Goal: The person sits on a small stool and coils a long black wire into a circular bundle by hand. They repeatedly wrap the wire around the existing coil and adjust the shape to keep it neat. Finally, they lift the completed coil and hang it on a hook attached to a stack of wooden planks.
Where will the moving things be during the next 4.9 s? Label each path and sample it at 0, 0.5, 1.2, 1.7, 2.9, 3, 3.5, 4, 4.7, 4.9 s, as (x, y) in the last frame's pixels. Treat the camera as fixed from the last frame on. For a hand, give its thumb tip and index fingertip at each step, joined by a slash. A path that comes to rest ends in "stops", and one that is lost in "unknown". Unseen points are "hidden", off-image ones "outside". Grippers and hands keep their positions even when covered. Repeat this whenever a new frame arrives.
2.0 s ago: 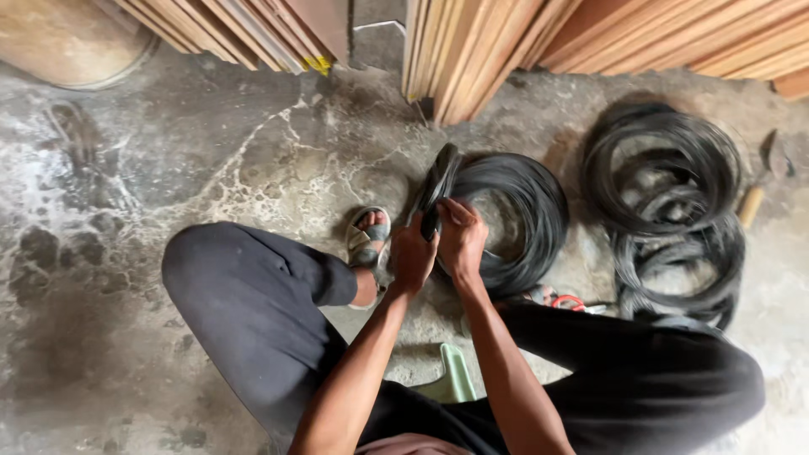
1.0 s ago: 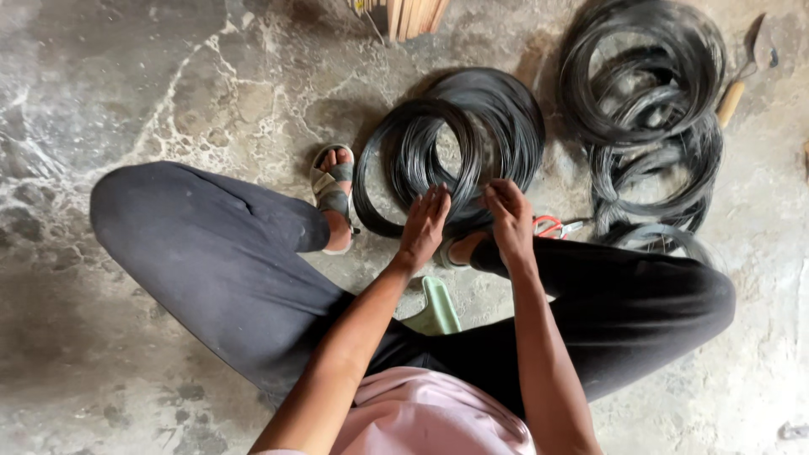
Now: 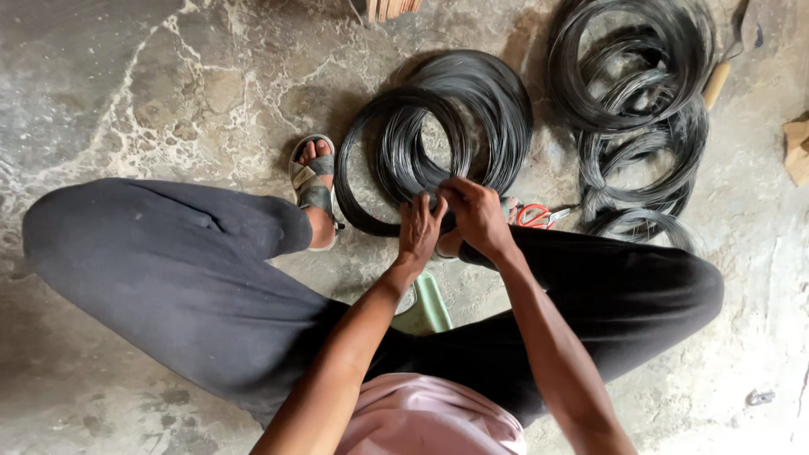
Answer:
thin coil of black wire: (402, 162) (397, 154) (397, 154) (394, 156) (355, 110) (353, 110) (355, 108) (347, 99) (348, 89) (368, 93)
left hand: (431, 208)/(439, 193) (434, 204)/(437, 185) (433, 210)/(435, 193) (428, 206)/(434, 186) (365, 136)/(342, 112) (357, 121)/(340, 86) (337, 117)/(346, 78) (319, 119)/(329, 69) (320, 105)/(327, 56) (343, 111)/(353, 72)
right hand: (443, 191)/(435, 188) (385, 142)/(382, 140) (367, 152)/(370, 151) (447, 173)/(440, 172) (386, 134)/(388, 138) (391, 130)/(395, 139) (377, 122)/(385, 136) (352, 115)/(359, 124) (365, 124)/(369, 134) (399, 132)/(402, 148)

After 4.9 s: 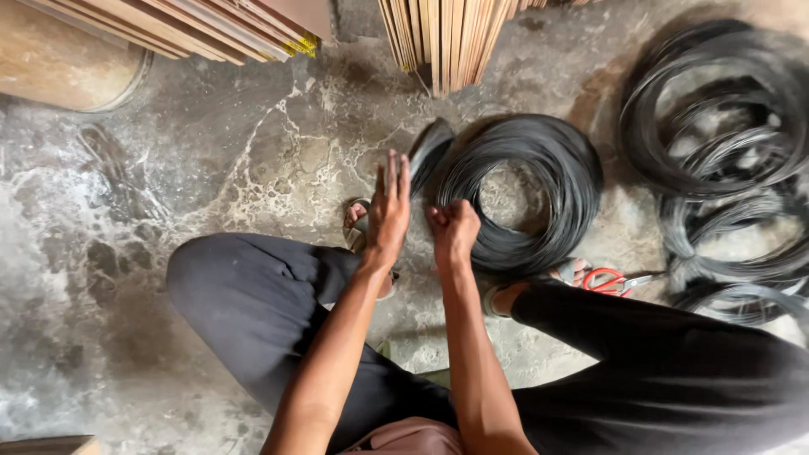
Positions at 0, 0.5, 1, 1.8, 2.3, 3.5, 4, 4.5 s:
thin coil of black wire: (417, 171) (421, 203) (432, 212) (434, 212) (431, 217) (400, 188) (403, 200) (414, 209)
left hand: (396, 185)/(404, 155) (435, 216)/(437, 186) (457, 241)/(458, 234) (453, 254)/(453, 248) (459, 259)/(460, 241) (403, 209)/(407, 174) (417, 215)/(427, 185) (448, 229)/(443, 208)
right hand: (451, 197)/(453, 212) (459, 218)/(451, 223) (437, 206)/(450, 218) (438, 209)/(438, 214) (434, 202)/(442, 204) (412, 203)/(413, 198) (444, 229)/(433, 227) (460, 250)/(454, 249)

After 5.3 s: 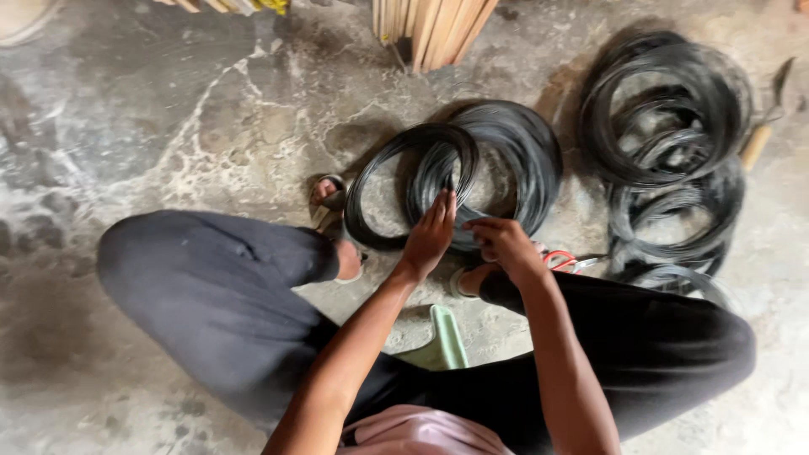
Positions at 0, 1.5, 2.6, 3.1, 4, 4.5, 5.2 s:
thin coil of black wire: (411, 186) (402, 185) (398, 180) (397, 178) stops
left hand: (455, 215)/(455, 194) (437, 226)/(441, 210) (426, 224)/(425, 184) (427, 220)/(425, 180) (427, 209)/(422, 178) (426, 213)/(418, 183) (424, 201)/(418, 181)
right hand: (472, 229)/(465, 223) (442, 187)/(441, 205) (432, 210)/(425, 202) (426, 192)/(422, 189) (421, 223)/(418, 221) (421, 197)/(415, 197) (432, 182)/(429, 170)

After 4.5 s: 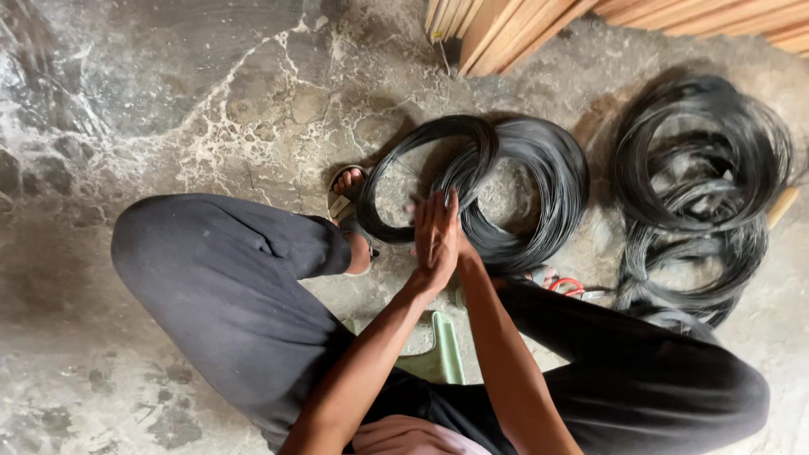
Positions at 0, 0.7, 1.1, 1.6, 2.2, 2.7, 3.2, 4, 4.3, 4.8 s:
left hand: (456, 218)/(455, 187) (456, 206)/(455, 186) (460, 208)/(458, 186) (458, 208)/(457, 187) (460, 214)/(464, 191) (456, 213)/(461, 190) (458, 208)/(458, 189) (466, 213)/(460, 193) (467, 215)/(463, 197) (466, 222)/(465, 209)
right hand: (450, 200)/(444, 199) (462, 186)/(460, 173) (456, 213)/(457, 199) (448, 216)/(450, 202) (435, 214)/(438, 199) (458, 201)/(458, 186) (454, 180)/(445, 173) (477, 221)/(471, 215) (476, 220)/(464, 215) (462, 210)/(451, 212)

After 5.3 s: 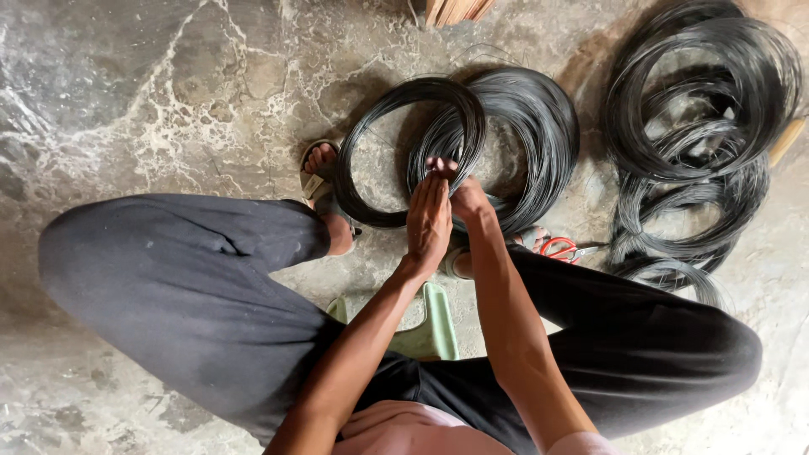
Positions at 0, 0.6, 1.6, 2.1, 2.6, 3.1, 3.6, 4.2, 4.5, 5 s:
thin coil of black wire: (410, 153) (410, 149) (413, 144) (415, 145) (414, 142) (419, 143) (420, 157) (482, 151) (542, 155) (780, 202)
left hand: (447, 196)/(446, 181) (453, 192)/(450, 171) (454, 176)/(436, 150) (453, 185)/(439, 152) (446, 182)/(438, 155) (396, 166)/(406, 123) (371, 120)/(377, 91) (424, 83)/(448, 46) (511, 99)/(570, 49) (742, 143)/outside
right hand: (440, 165)/(429, 160) (471, 184)/(462, 177) (445, 163)/(485, 154) (446, 169)/(446, 167) (451, 180)/(459, 175) (465, 161)/(457, 175) (467, 169)/(456, 190) (573, 203)/(542, 224) (644, 245)/(599, 253) outside

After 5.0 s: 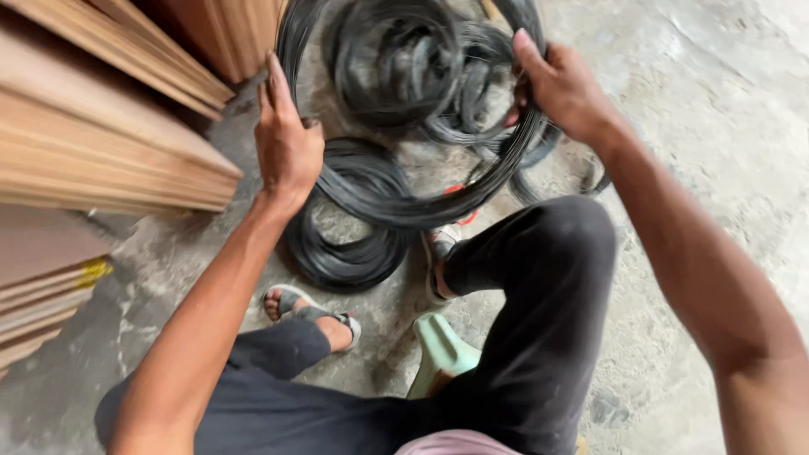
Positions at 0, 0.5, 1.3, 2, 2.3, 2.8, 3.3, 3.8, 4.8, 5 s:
thin coil of black wire: (408, 88) (525, 114) (515, 123) (525, 130) (513, 115) stops
left hand: (302, 128)/(266, 57) (462, 86)/(496, 36) (484, 83)/(504, 61) (451, 176)/(453, 141) (384, 268)/(373, 245) (367, 282)/(353, 263) (378, 287)/(364, 261) (386, 256)/(377, 237) (384, 258)/(380, 254) (382, 259)/(378, 252)
right hand: (510, 44)/(512, 80) (592, 117)/(594, 122) (567, 133)/(575, 138) (508, 145)/(518, 130) (426, 157)/(432, 140) (381, 229)/(397, 219) (393, 228)/(401, 221) (394, 220)/(401, 215) (396, 260)/(408, 266) (398, 258)/(403, 271)

